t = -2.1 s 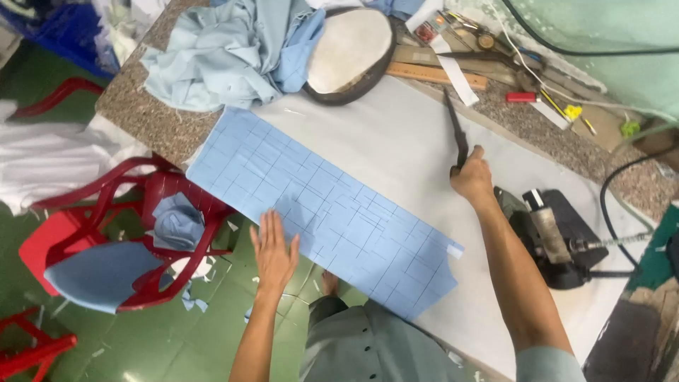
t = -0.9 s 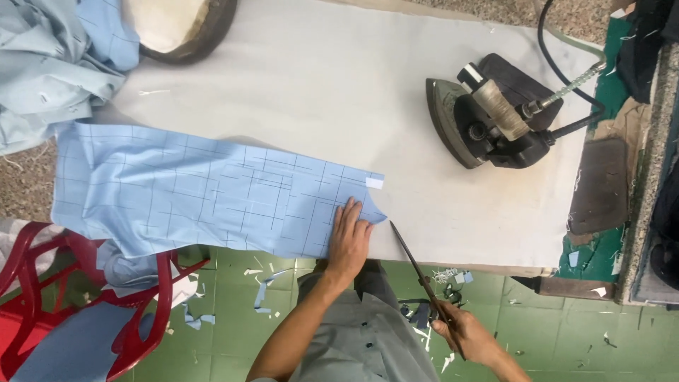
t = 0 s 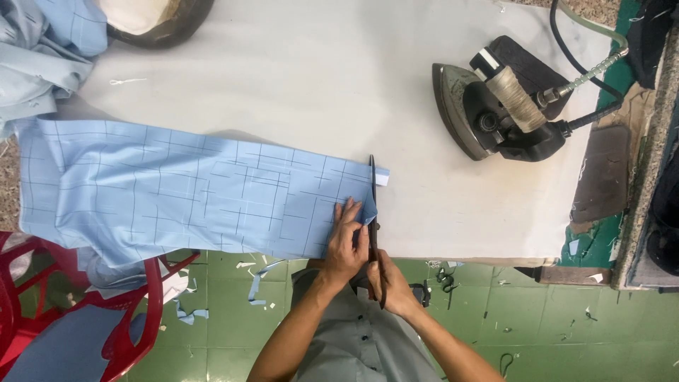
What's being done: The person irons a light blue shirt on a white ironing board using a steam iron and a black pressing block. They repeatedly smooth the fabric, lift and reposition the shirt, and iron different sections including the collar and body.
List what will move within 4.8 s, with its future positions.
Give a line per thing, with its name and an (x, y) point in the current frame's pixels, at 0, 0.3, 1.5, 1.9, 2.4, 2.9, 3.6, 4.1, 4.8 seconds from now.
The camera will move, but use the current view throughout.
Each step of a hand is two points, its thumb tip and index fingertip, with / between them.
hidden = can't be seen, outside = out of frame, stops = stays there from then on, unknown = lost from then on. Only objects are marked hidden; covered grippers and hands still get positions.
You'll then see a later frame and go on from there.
light blue checked shirt panel: (202, 193) (205, 196) (202, 210) (212, 217) (220, 227) (362, 264) (314, 182) (281, 200) (292, 184)
large black tailor scissors: (375, 228) (387, 228) (328, 11) stops
left hand: (364, 229)/(362, 229) (364, 235)/(362, 230) (267, 234)/(266, 221) (197, 143)/(196, 121) (213, 200)/(206, 193) (280, 276)/(262, 281) (267, 219)/(266, 212) (229, 264)/(222, 251) (300, 198)/(306, 171)
right hand: (369, 264)/(359, 258) (378, 266)/(370, 262) (364, 198)/(366, 174) (462, 284)/(471, 275) (339, 183)/(353, 145) (435, 24)/outside (377, 192)/(383, 191) (357, 257)/(365, 239) (327, 258)/(316, 251)

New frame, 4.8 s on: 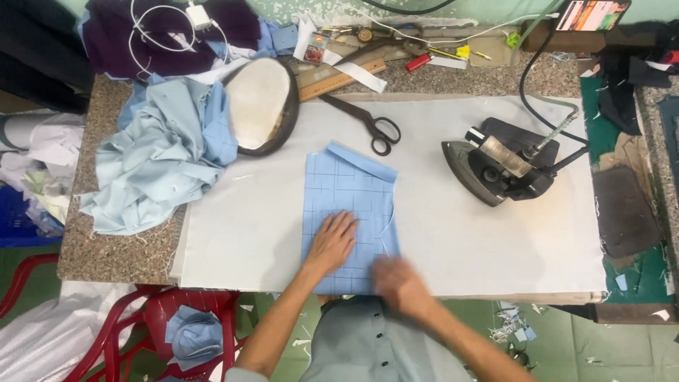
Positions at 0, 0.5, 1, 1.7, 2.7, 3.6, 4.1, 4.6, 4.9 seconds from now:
black steam iron: (491, 168) (491, 168) (491, 168) (491, 168) (489, 171) (513, 238) (358, 173) (344, 131) (375, 130)
black rectangular pressing block: (520, 138) (520, 138) (520, 138) (520, 138) (520, 138) (446, 165) (323, 224) (326, 195) (329, 195)
left hand: (356, 239)/(358, 219) (377, 208)/(375, 185) (358, 211)/(349, 188) (351, 189)/(340, 167) (408, 211)/(408, 185) (434, 192)/(441, 166) (337, 250)/(321, 225) (338, 213)/(332, 190) (341, 212)/(334, 189)
right hand: (381, 287)/(371, 283) (421, 297)/(434, 286) (417, 279)/(419, 259) (387, 136)/(397, 120) (476, 164)/(492, 155) (496, 232)/(513, 217) (342, 179)/(354, 163) (331, 133)/(348, 127) (357, 126)/(375, 123)

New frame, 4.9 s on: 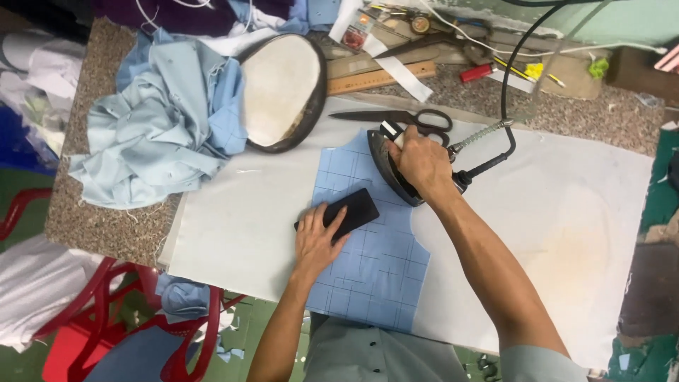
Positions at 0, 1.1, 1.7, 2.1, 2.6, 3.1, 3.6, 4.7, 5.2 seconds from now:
black steam iron: (408, 164) (514, 284) (503, 281) (399, 303) (312, 290) (335, 301) (342, 304) (348, 297) (351, 286)
black rectangular pressing block: (339, 215) (404, 227) (386, 176) (386, 176) (386, 176) (386, 176) (386, 176) (386, 176) (376, 180)
left hand: (349, 234)/(346, 209) (401, 246)/(420, 225) (450, 362)/(458, 333) (334, 312)/(306, 293) (345, 306)/(306, 286) (342, 308)/(298, 301) (341, 303)/(299, 297) (357, 206)/(356, 181) (368, 199)/(383, 173)
right hand: (388, 145)/(410, 145) (511, 259)/(527, 262) (505, 258)/(520, 261) (386, 304)/(397, 279) (297, 290)/(316, 276) (313, 295)/(331, 280) (322, 300)/(342, 281) (315, 306)/(330, 287) (319, 298)/(329, 280)

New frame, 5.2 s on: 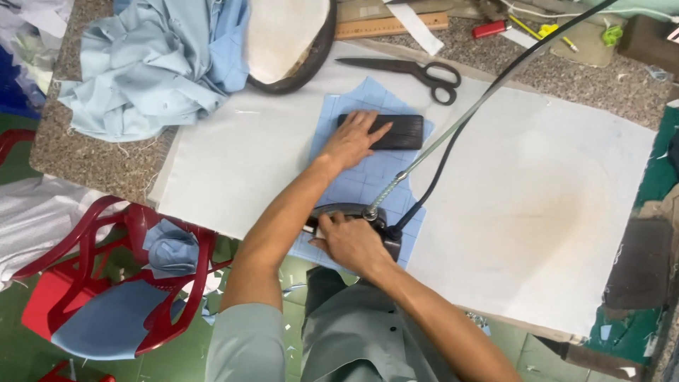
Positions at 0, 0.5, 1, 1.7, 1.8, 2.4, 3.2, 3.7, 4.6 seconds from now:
black steam iron: (350, 230) (339, 234) (373, 247) (431, 230) (432, 230) (487, 256) (498, 244) (315, 204) (311, 175)
black rectangular pressing block: (382, 132) (223, 185) (293, 242) (354, 241) (353, 241) (395, 230) (344, 255) (295, 251) (304, 236)
left hand: (372, 152)/(390, 125) (233, 204)/(225, 178) (298, 261)/(308, 238) (361, 259)/(371, 234) (360, 258)/(370, 233) (406, 248)/(404, 220) (353, 274)/(352, 246) (307, 268)/(303, 244) (319, 249)/(309, 227)
right hand: (317, 239)/(327, 224) (311, 245)/(325, 226) (346, 235)/(367, 232) (417, 208)/(433, 214) (419, 207)/(435, 214) (476, 234)/(497, 237) (496, 222)/(516, 218) (288, 205)/(309, 192) (286, 174)/(302, 159)

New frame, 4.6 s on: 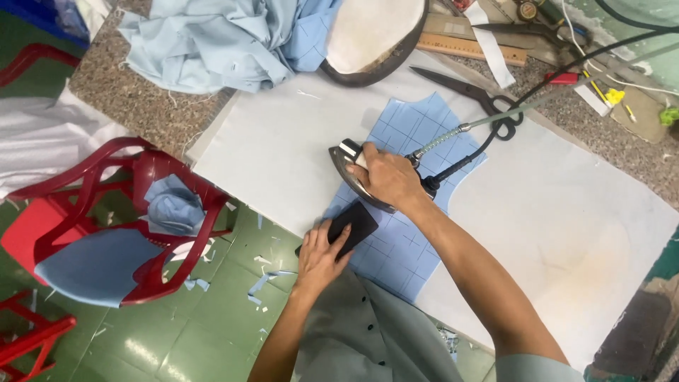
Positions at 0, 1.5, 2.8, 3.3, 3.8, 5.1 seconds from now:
black steam iron: (373, 177) (466, 187) (507, 264) (510, 268) (432, 237) (427, 229)
black rectangular pressing block: (342, 233) (385, 175) (426, 203) (426, 202) (391, 164) (386, 166)
left hand: (351, 250)/(350, 226) (379, 198)/(402, 179) (428, 221)/(439, 197) (425, 221)/(438, 197) (382, 182)/(402, 164) (376, 184)/(398, 166)
right hand: (351, 170)/(367, 159) (474, 159)/(486, 180) (509, 239)/(515, 253) (520, 252)/(529, 251) (439, 219)/(450, 226) (438, 207)/(438, 224)

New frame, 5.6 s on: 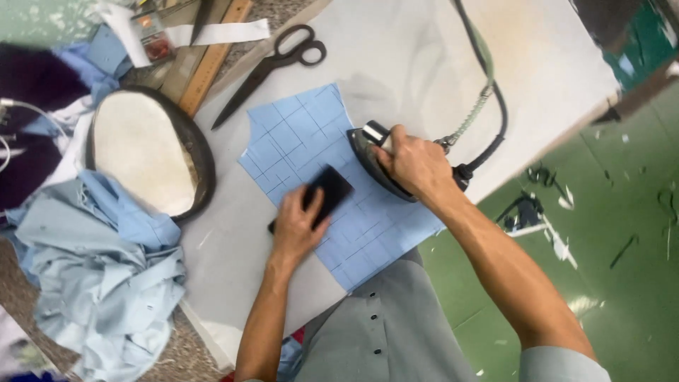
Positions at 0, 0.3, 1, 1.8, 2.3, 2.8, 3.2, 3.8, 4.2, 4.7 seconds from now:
light blue checked shirt panel: (337, 183) (337, 183) (337, 183) (337, 183) (337, 183) (337, 183) (337, 183) (338, 183) (353, 208) outside
black steam iron: (395, 162) (419, 103) (427, 85) (388, 224) (424, 153) (462, 100) (514, 111) (443, 109) (443, 109) hidden
black rectangular pressing block: (315, 201) (363, 175) (377, 229) (291, 274) (326, 257) (404, 170) (394, 71) (412, 34) (412, 34) hidden
left hand: (329, 219)/(324, 190) (382, 186)/(369, 161) (401, 231)/(375, 217) (311, 267)/(284, 263) (345, 256)/(319, 243) (435, 175)/(394, 159) (421, 69)/(380, 55) (349, 283)/(333, 290) (387, 299)/(388, 307) outside
right hand: (375, 154)/(397, 148) (411, 86)/(428, 61) (453, 128)/(439, 49) (357, 243)/(370, 217) (401, 149)/(418, 133) (443, 94)/(460, 79) (502, 115)/(507, 89) (411, 181)/(398, 162) (402, 318)/(377, 322) outside

